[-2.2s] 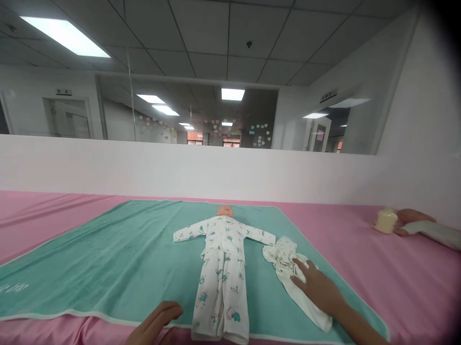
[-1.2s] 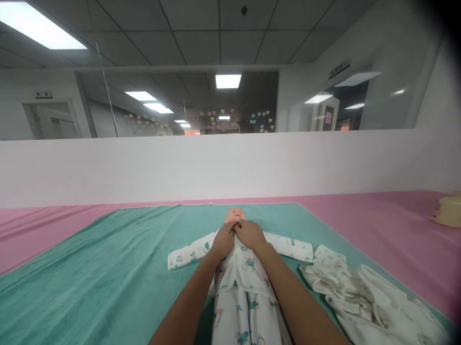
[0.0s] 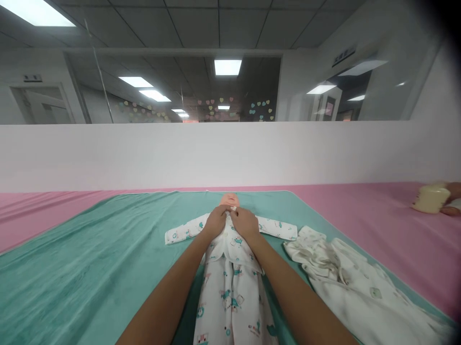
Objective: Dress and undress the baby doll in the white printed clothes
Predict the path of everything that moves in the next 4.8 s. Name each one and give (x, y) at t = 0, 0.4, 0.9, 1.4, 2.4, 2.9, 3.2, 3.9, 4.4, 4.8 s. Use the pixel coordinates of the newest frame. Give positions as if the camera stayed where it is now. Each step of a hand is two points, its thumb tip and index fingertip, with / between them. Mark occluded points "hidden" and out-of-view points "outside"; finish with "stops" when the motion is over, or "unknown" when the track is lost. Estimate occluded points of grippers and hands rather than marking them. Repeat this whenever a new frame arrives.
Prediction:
left hand: (224, 214)/(233, 209) (223, 214)/(231, 213) (224, 215)/(232, 214) (228, 219)/(231, 218) (226, 221)/(228, 223) (226, 222)/(228, 222) (224, 222)/(227, 222) (224, 222)/(226, 225) (224, 222)/(225, 226) (227, 225)/(229, 228)
right hand: (233, 211)/(235, 217) (225, 216)/(230, 220) (234, 214)/(235, 221) (234, 211)/(235, 223) (233, 215)/(235, 224) stops

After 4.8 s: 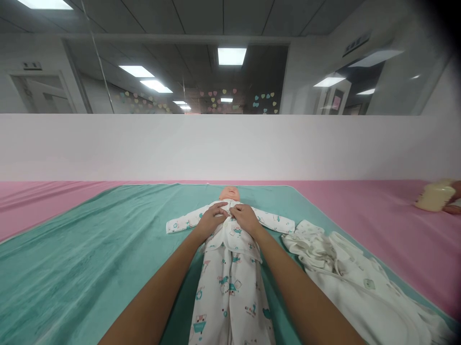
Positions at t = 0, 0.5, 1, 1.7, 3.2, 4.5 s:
white printed baby shirt: (230, 230) (229, 229) (230, 219) (230, 220) (232, 223) (236, 219)
left hand: (227, 216)/(229, 219) (225, 215)/(229, 216) (221, 228)/(227, 225) (221, 229)/(229, 227) (173, 220)/(173, 219) (201, 214)/(201, 212)
right hand: (234, 210)/(234, 219) (228, 209)/(232, 219) (221, 235)/(230, 244) (231, 232)/(236, 235) (290, 230)/(296, 234) (208, 217)/(205, 213)

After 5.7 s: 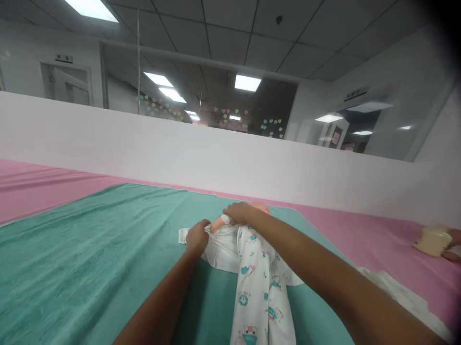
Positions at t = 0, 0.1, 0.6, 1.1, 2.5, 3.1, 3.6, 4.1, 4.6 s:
baby doll: (255, 241) (257, 241) (246, 245) (249, 237) (238, 233) (236, 235) (243, 237) (254, 238) (252, 235)
white printed baby shirt: (229, 248) (231, 248) (227, 251) (285, 251) (292, 256) (288, 257) (289, 259) (283, 251) (283, 251)
white printed baby pants: (259, 287) (259, 287) (259, 287) (259, 287) (259, 287) (259, 287) (259, 287) (259, 287) (253, 273)
left hand: (202, 233)/(209, 223) (201, 235)/(210, 222) (209, 233)/(210, 225) (208, 231)/(209, 226) (270, 246)/(272, 240) (267, 235)/(263, 228) (280, 233)/(279, 226) (259, 228)/(255, 222) (223, 249)/(221, 231)
right hand: (232, 224)/(229, 219) (233, 222)/(230, 217) (223, 229)/(219, 220) (291, 249)/(290, 240) (308, 239)/(308, 247) (313, 239)/(313, 247) (309, 239)/(310, 247) (307, 234)/(301, 236) (262, 249)/(259, 236)

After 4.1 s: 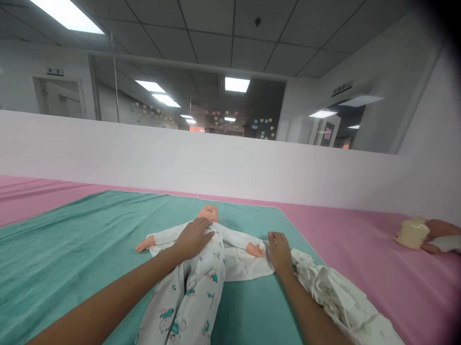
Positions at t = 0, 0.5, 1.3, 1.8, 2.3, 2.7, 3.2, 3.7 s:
baby doll: (200, 241) (189, 241) stops
white printed baby pants: (187, 292) (182, 278) (184, 286) (181, 292) (177, 313) (185, 311) (183, 312) (187, 305)
left hand: (213, 230)/(214, 225) (176, 253)/(181, 236) (178, 260)/(181, 248) (177, 258)/(171, 261) (175, 262)/(175, 267) (179, 251)/(175, 253) (172, 283)/(180, 257) (177, 268)/(181, 263)
right hand: (270, 234)/(267, 236) (217, 251)/(219, 238) (215, 251)/(220, 235) (215, 266)/(223, 266) (209, 288)/(216, 282) (220, 264)/(221, 267) (213, 306)/(215, 287) (218, 279)/(218, 280)

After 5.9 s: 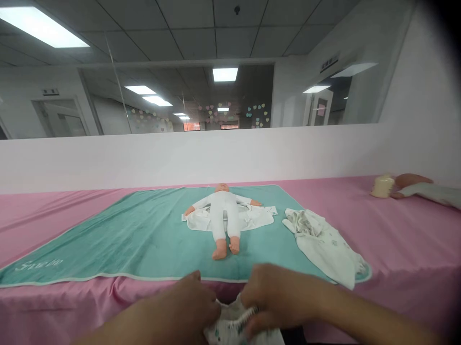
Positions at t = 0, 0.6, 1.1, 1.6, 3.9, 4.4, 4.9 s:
baby doll: (224, 208) (224, 208) (224, 208) (218, 207) (134, 206) (139, 203) (146, 201)
white printed baby pants: (238, 324) (208, 298) (190, 222) (200, 236) (178, 245) (185, 247) (204, 246)
left hand: (207, 324)/(207, 330) (174, 215)/(172, 224) (184, 213)/(185, 213) (207, 230)/(214, 226) (187, 200)/(191, 197) (183, 203)/(192, 200) (206, 208)/(205, 202)

